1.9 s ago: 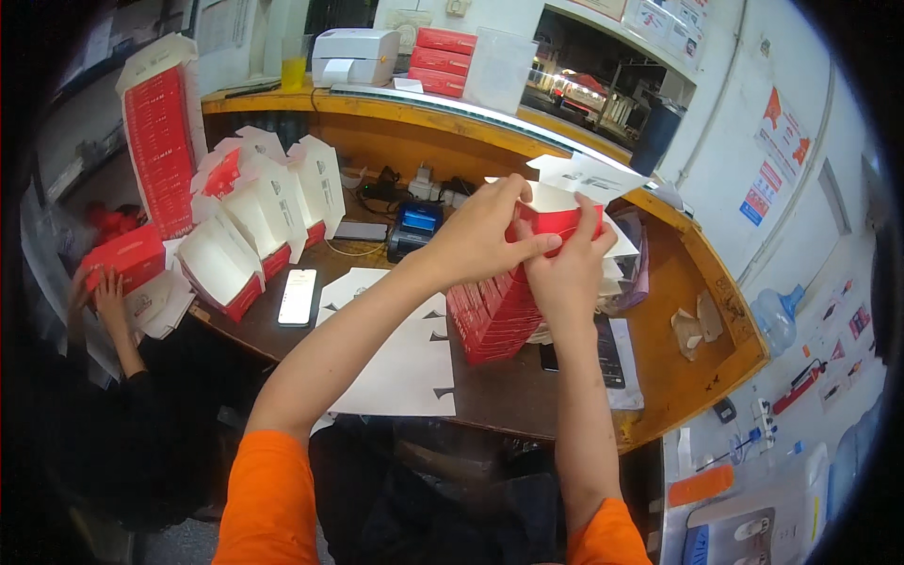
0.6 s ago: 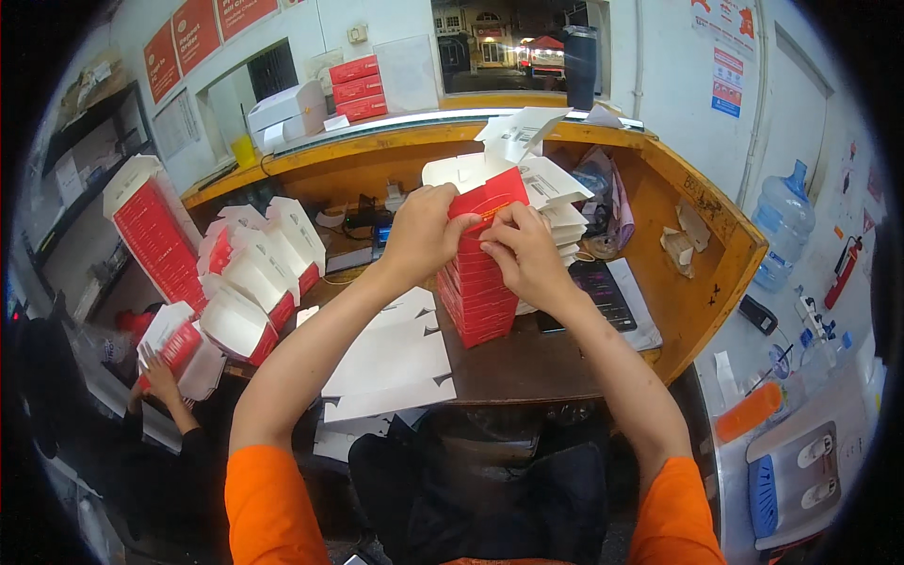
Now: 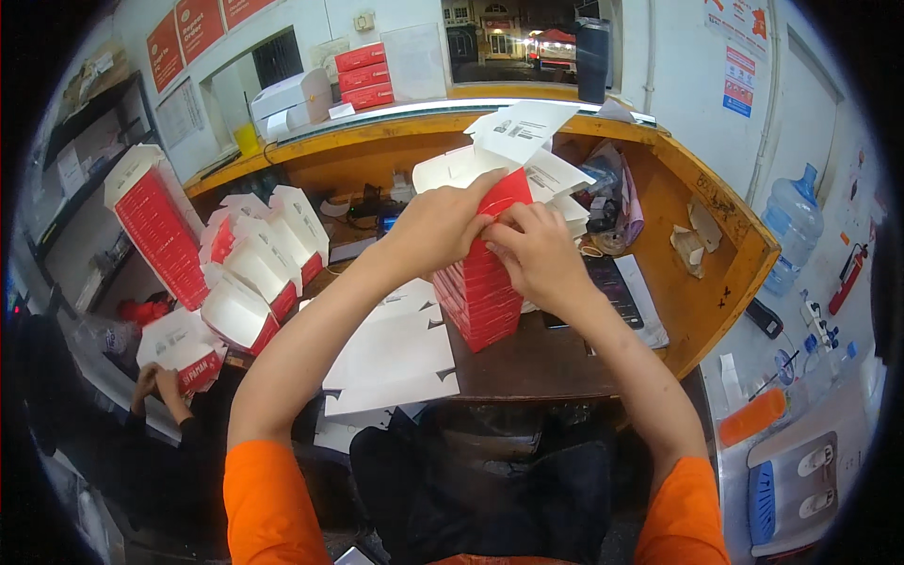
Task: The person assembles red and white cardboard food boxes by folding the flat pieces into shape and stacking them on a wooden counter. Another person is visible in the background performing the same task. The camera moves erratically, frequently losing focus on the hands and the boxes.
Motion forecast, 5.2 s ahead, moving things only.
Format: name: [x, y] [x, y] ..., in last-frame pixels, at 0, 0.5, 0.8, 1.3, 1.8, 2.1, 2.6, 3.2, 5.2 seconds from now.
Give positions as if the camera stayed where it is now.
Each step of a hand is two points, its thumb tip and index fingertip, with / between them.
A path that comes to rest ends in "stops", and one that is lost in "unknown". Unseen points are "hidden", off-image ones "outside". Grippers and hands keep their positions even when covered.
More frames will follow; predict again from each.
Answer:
red and white cardboard food box: [388, 350] [388, 350] [388, 350] [388, 350] [385, 343] [375, 340] [411, 420] [460, 480] [487, 441]
left hand: [483, 224]/[497, 179] [488, 233]/[505, 202] [467, 181]/[458, 155] [497, 345]/[462, 305] [402, 417]/[406, 370] [376, 361]/[379, 350] [458, 502]/[475, 484] [508, 478]/[516, 477] [521, 481]/[506, 447]
right hand: [502, 249]/[494, 239] [525, 248]/[503, 229] [504, 242]/[485, 212] [465, 252]/[484, 207] [512, 321]/[520, 281] [464, 414]/[463, 390] [489, 494]/[497, 466] [550, 485]/[556, 474] [541, 451]/[539, 448]

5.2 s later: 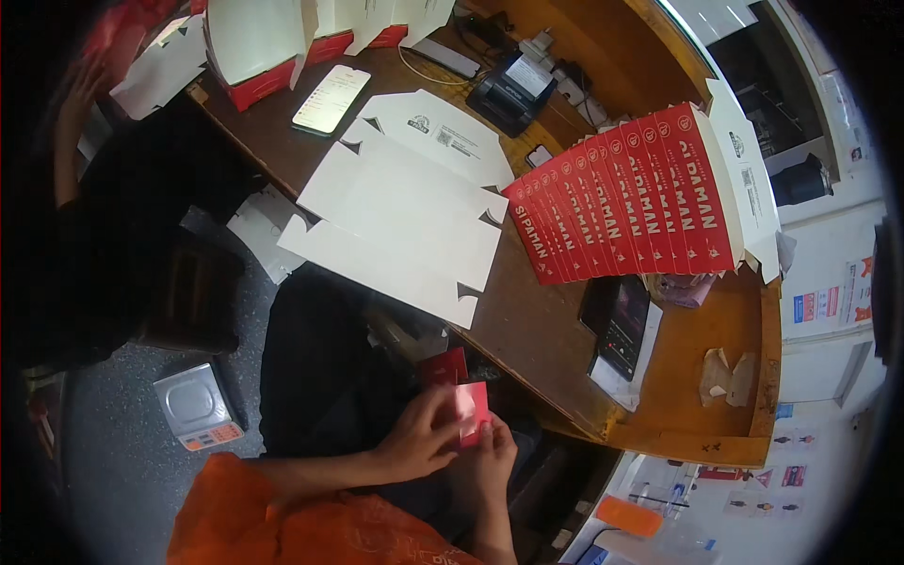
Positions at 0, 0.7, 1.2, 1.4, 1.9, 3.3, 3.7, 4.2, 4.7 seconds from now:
red and white cardboard food box: [455, 395] [451, 412] [445, 403] [453, 395] [453, 412] [435, 457] [439, 442] [411, 457] [559, 460]
left hand: [453, 449]/[469, 415] [433, 461]/[461, 430] [440, 447]/[446, 401] [429, 424]/[416, 378] [445, 443]/[418, 444] [419, 419]/[415, 403] [415, 418]/[413, 410] [412, 428]/[404, 413] [490, 339]/[502, 290]
right hand: [483, 424]/[479, 416] [478, 406]/[473, 405] [470, 417]/[465, 410] [485, 419]/[482, 417] [492, 444]/[477, 440] [466, 472]/[453, 459] [461, 456]/[464, 442] [444, 453]/[455, 428] [497, 504]/[581, 474]

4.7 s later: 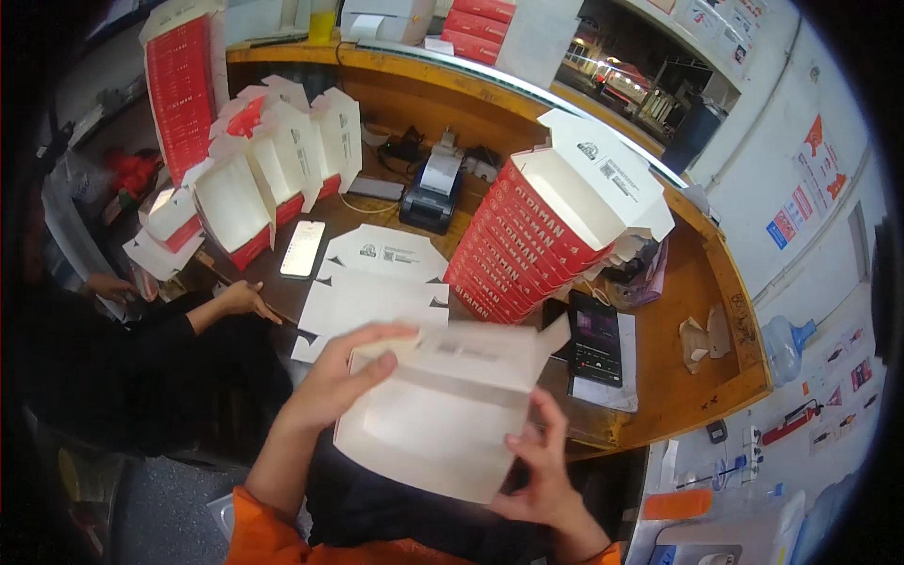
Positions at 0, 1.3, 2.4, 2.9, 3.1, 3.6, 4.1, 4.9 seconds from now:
red and white cardboard food box: [441, 410] [601, 184] [586, 188] stops
left hand: [396, 359]/[414, 338] [602, 241]/[588, 221] [531, 342]/[536, 328] [448, 365]/[437, 360] stops
right hand: [470, 490]/[497, 437] [598, 264]/[614, 242] [715, 270]/[725, 254] [737, 325]/[752, 315] [740, 325]/[754, 318] [753, 320]/[764, 313] [747, 314]/[759, 305] [742, 324]/[754, 310]

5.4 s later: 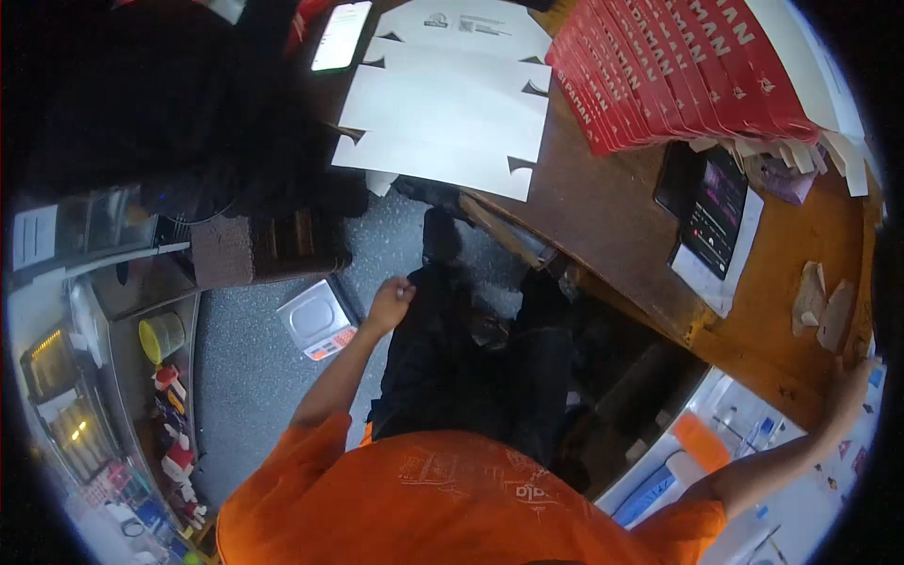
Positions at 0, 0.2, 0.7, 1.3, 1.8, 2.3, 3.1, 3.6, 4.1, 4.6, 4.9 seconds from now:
left hand: [409, 291]/[401, 289] [401, 282]/[397, 280] [367, 465]/[362, 464] [425, 419]/[426, 417] [453, 313]/[449, 313] [430, 369]/[430, 371] [451, 356]/[445, 352] [424, 443]/[426, 442] unknown
right hand: [844, 349]/[855, 353] [844, 358]/[856, 363] [832, 330]/[844, 338] [839, 348]/[853, 321] [842, 348]/[860, 329] [845, 353]/[870, 329] [845, 352]/[862, 330] [787, 483]/[794, 475] [260, 517]/[254, 505] [302, 397]/[301, 383] [267, 459]/[265, 449]

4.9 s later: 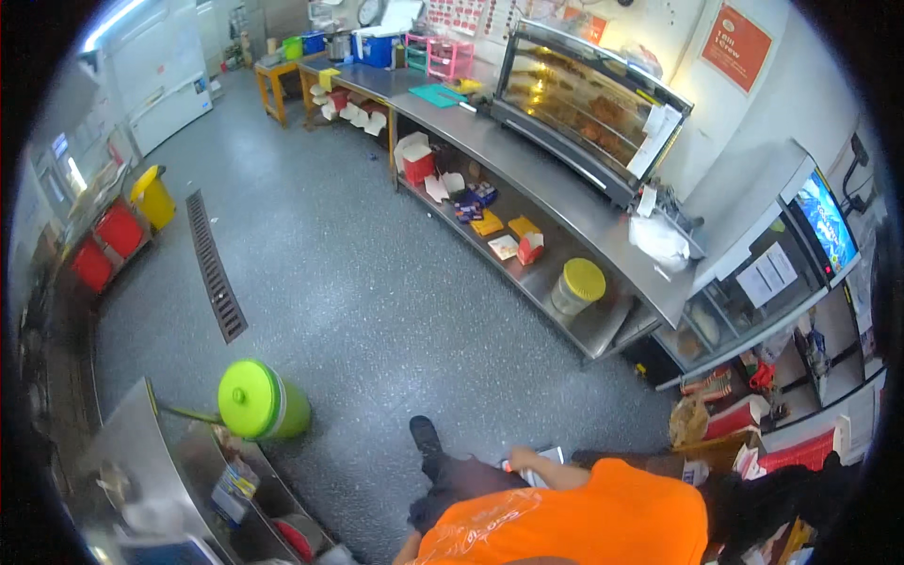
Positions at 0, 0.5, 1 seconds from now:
right hand: [492, 473]/[498, 471] [439, 393]/[447, 399] [327, 289]/[334, 297]

